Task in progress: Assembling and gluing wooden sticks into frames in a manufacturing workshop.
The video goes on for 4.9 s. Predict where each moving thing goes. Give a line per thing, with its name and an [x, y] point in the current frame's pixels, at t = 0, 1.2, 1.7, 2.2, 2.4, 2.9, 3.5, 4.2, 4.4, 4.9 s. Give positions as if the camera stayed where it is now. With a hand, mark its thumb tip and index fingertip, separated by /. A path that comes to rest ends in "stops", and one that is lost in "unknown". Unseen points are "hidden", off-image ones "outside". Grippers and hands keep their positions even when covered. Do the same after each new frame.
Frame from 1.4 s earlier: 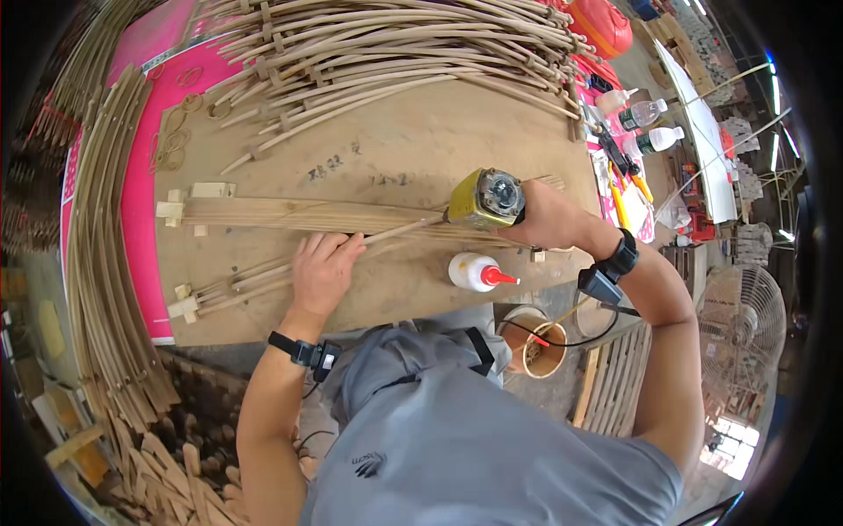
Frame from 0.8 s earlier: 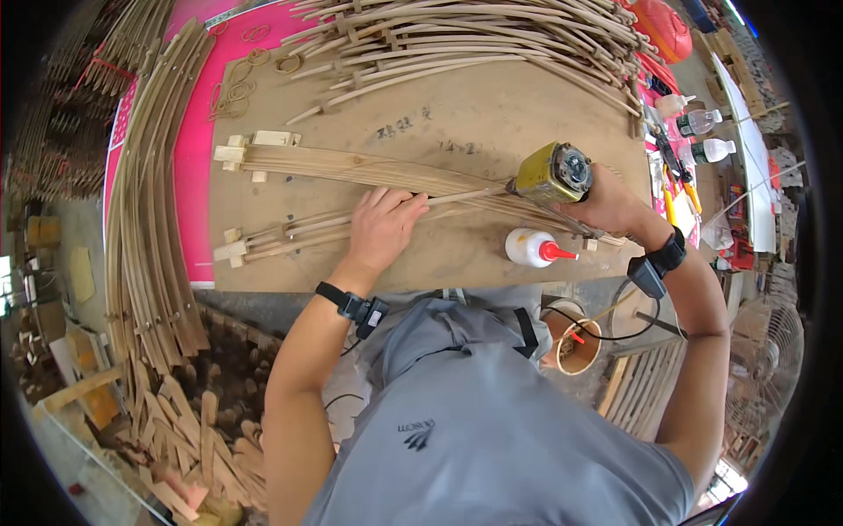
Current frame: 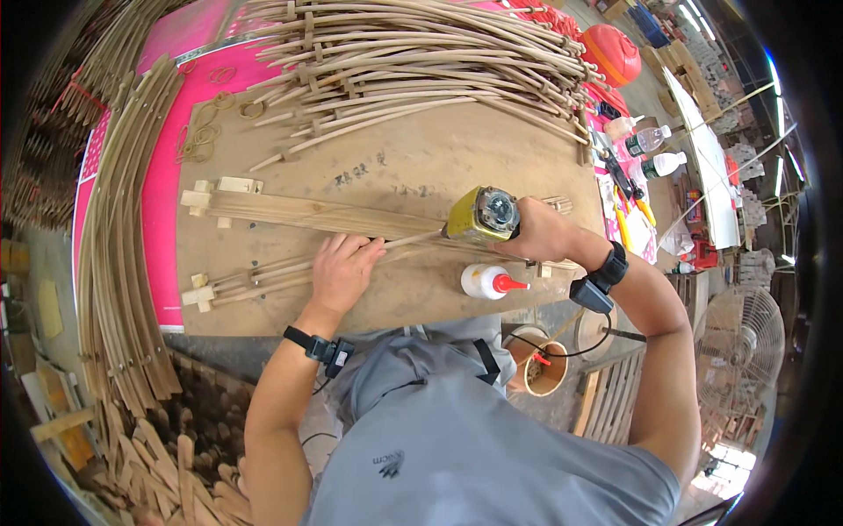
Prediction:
yellow pneumatic nail gun: [487, 216] [487, 213] [595, 220] [595, 229] [605, 242] stops
pair of joined wooden sticks: hidden hidden hidden hidden hidden hidden [467, 132] [421, 231] [429, 230] [414, 224]
left hand: [382, 254]/[381, 241] [384, 253]/[380, 241] [376, 251]/[375, 239] [360, 217]/[356, 205] [355, 157]/[351, 139] [403, 73]/[403, 58] [410, 124]/[406, 119] [378, 235]/[383, 215] [397, 233]/[401, 218] [408, 233]/[408, 225]
right hand: [492, 247]/[500, 233] [489, 251]/[497, 236] [592, 247]/[603, 220] [578, 252]/[595, 224] [553, 265]/[562, 244] [454, 303]/[469, 264] [453, 305]/[466, 269] [459, 299]/[477, 263] [459, 298]/[477, 262] [467, 297]/[482, 263]

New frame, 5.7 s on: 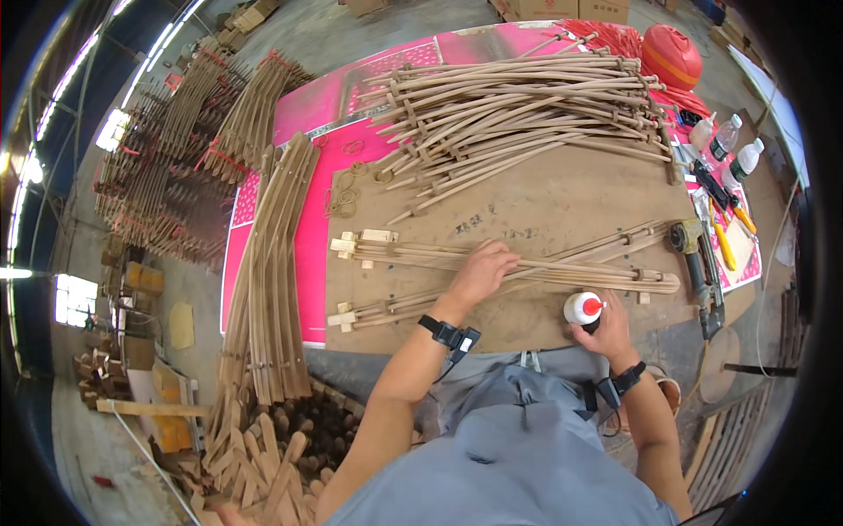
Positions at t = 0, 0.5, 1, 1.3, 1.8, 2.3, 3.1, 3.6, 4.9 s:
white glue bottle with red nozzle: [584, 309] [589, 312] [571, 306] [571, 306] [614, 298] [669, 320] [661, 311] [661, 309] [597, 299]
pair of joined wooden sticks: [514, 264] [521, 266] [534, 263] stops
left hand: [513, 266]/[515, 259] [515, 267]/[518, 260] [498, 265]/[500, 258] [493, 265]/[495, 259] [492, 266]/[494, 259] [491, 264]/[493, 259] [491, 260]/[493, 255] [494, 261]/[495, 255] [502, 260]/[501, 255]
right hand: [576, 326]/[588, 294] [578, 328]/[593, 296] [602, 323]/[575, 342] [595, 303]/[550, 331] [626, 296]/[607, 287] [656, 322]/[681, 311] [647, 313]/[669, 305] [647, 311]/[668, 303] [579, 312]/[603, 286]

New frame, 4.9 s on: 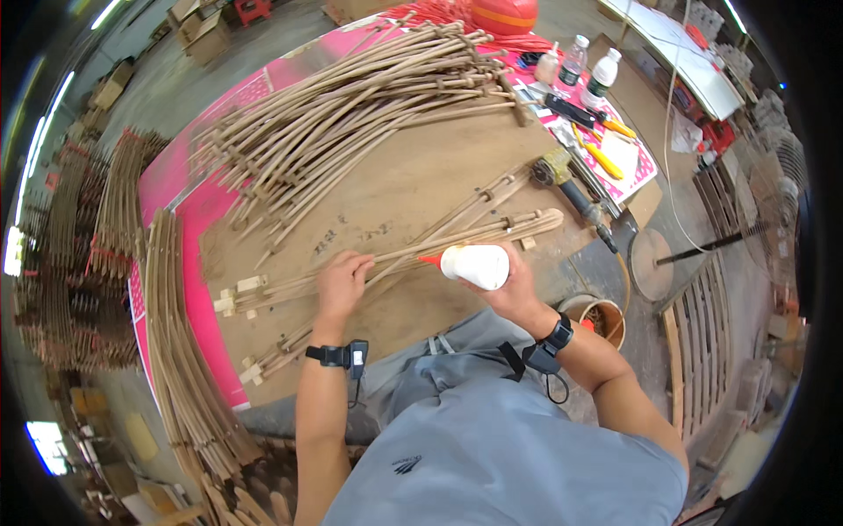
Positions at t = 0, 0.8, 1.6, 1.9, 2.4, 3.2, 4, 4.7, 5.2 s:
white glue bottle with red nozzle: [473, 264] [451, 266] [432, 262] [331, 275] [281, 295] [277, 301] [311, 261] [450, 286] [459, 283]
pair of joined wooden sticks: [396, 254] [388, 255] [390, 256] [339, 273] [396, 239] [401, 235] [334, 276] [389, 254] [404, 250]
left hand: [369, 263]/[367, 259] [374, 261]/[373, 257] [380, 260]/[381, 253] [385, 259]/[385, 248] [395, 244]/[393, 230] [399, 252]/[393, 234] [388, 252]/[381, 230] [378, 264]/[379, 256] [365, 264]/[367, 258]
right hand: [460, 284]/[474, 249] [445, 277]/[457, 246] [432, 281]/[440, 238] [357, 287]/[349, 245] [311, 297]/[294, 268] [311, 295]/[288, 273] [340, 263]/[340, 234] [464, 271]/[440, 291] [482, 271]/[477, 311]

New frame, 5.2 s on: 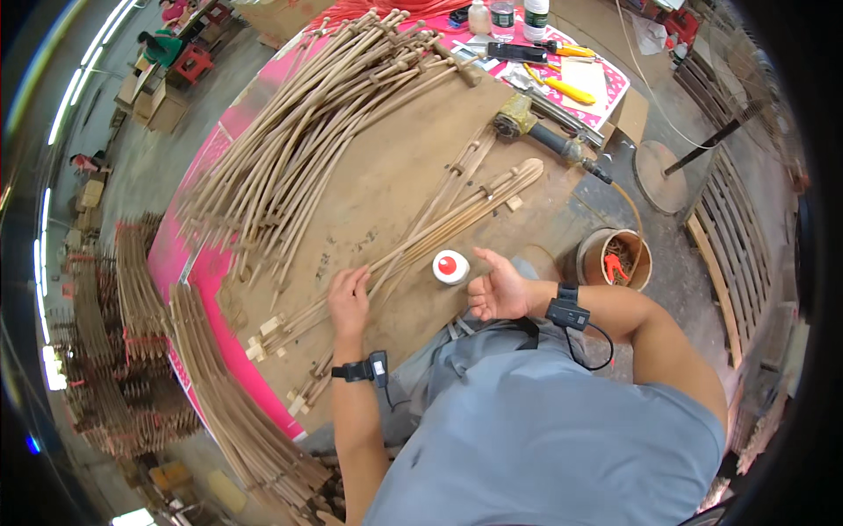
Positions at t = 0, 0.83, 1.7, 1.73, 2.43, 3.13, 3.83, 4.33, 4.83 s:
yellow pneumatic nail gun: [536, 130] [533, 131] [532, 125] [532, 125] [542, 103] [420, 216] [414, 219] [409, 224] [417, 221]
pair of joined wooden sticks: [396, 251] [393, 259] [385, 264] [384, 264] [396, 264] [389, 264] stops
left hand: [365, 276]/[364, 270] [368, 279]/[366, 273] [381, 271]/[379, 264] [381, 271]/[379, 263] [385, 278]/[387, 271] [381, 274]/[377, 268] stops
right hand: [477, 246]/[483, 288] [535, 157]/[540, 140] [536, 132]/[534, 104] [536, 132]/[534, 105] [534, 115]/[530, 98] [445, 234]/[433, 217] stops

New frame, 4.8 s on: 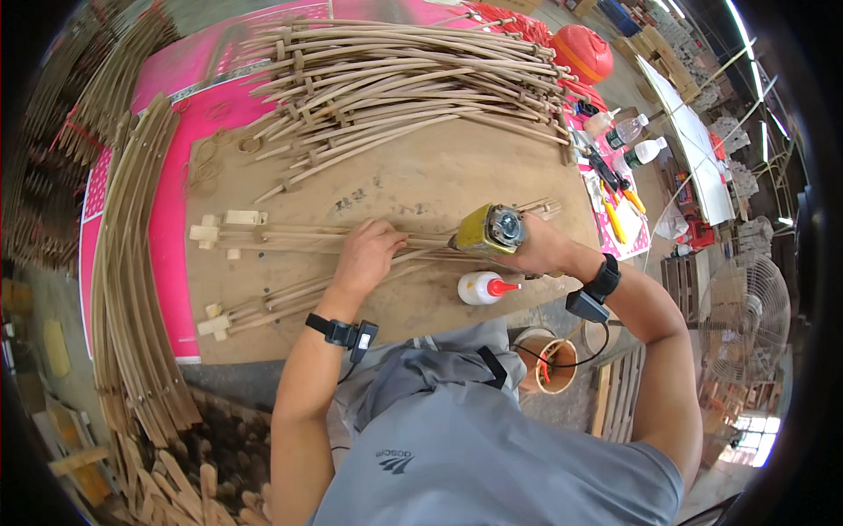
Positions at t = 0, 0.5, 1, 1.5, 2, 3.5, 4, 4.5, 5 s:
yellow pneumatic nail gun: [494, 231] [488, 231] [545, 225] [596, 219] [588, 231] [599, 233] stops
white glue bottle with red nozzle: [482, 287] [482, 287] [482, 287] [482, 287] [482, 287] [481, 287] [483, 288] [532, 263] [530, 265]
crossed wooden slat frame: [421, 252] [421, 252] [421, 252] [422, 246] [454, 221] [439, 229] [417, 234] [403, 251] [414, 261]
pair of joined wooden sticks: [416, 239] [414, 241] [415, 241] [417, 240] [447, 218] [441, 233] [423, 237] [408, 254] [415, 265]
left hand: [403, 246]/[404, 238] [400, 246]/[401, 240] [397, 245]/[397, 238] [409, 267]/[406, 225] [431, 250]/[422, 201] [404, 261]/[411, 232] [391, 263]/[391, 242] [380, 265]/[384, 253] [407, 276]/[396, 259]
right hand: [491, 257]/[489, 239] [492, 259]/[490, 244] [530, 252]/[532, 226] [589, 240]/[599, 217] [575, 243]/[586, 220] [462, 304]/[470, 269] [465, 305]/[469, 269] [522, 278]/[522, 239] [519, 277]/[523, 235]

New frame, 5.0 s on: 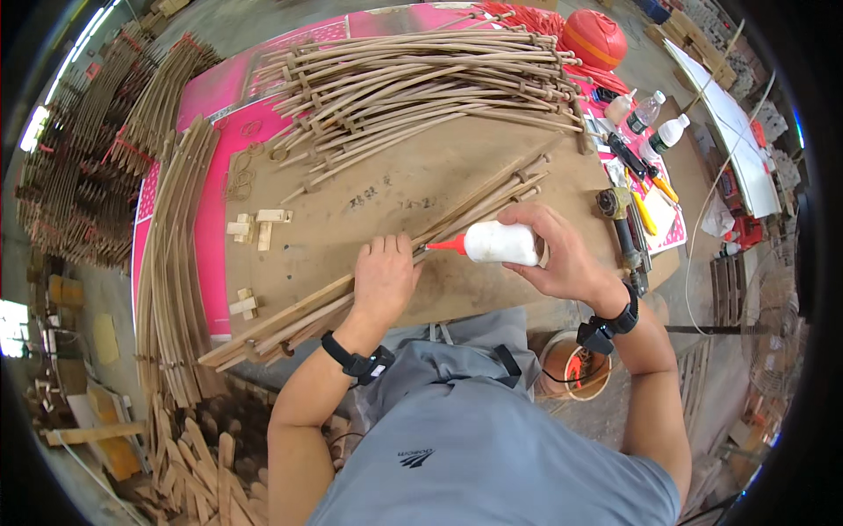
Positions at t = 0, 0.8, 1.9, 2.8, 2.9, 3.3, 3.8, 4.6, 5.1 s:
white glue bottle with red nozzle: [497, 243] [480, 250] [473, 260] [471, 260] [471, 261] [468, 259] [481, 248] [577, 247] [536, 264]
crossed wooden slat frame: [419, 251] [416, 249] [416, 247] [416, 247] [416, 247] [416, 247] [418, 247] [412, 229] [383, 238]
pair of joined wooden sticks: [423, 256] [420, 256] [421, 254] [421, 254] [421, 254] [421, 254] [423, 255] [418, 232] [391, 230]
right hand: [511, 263]/[507, 219] [513, 259]/[486, 233] [516, 266]/[483, 253] [512, 265]/[478, 254] [512, 265]/[479, 254] [511, 263]/[476, 250] [520, 255]/[487, 235] [579, 261]/[563, 238] [507, 275]/[522, 250]

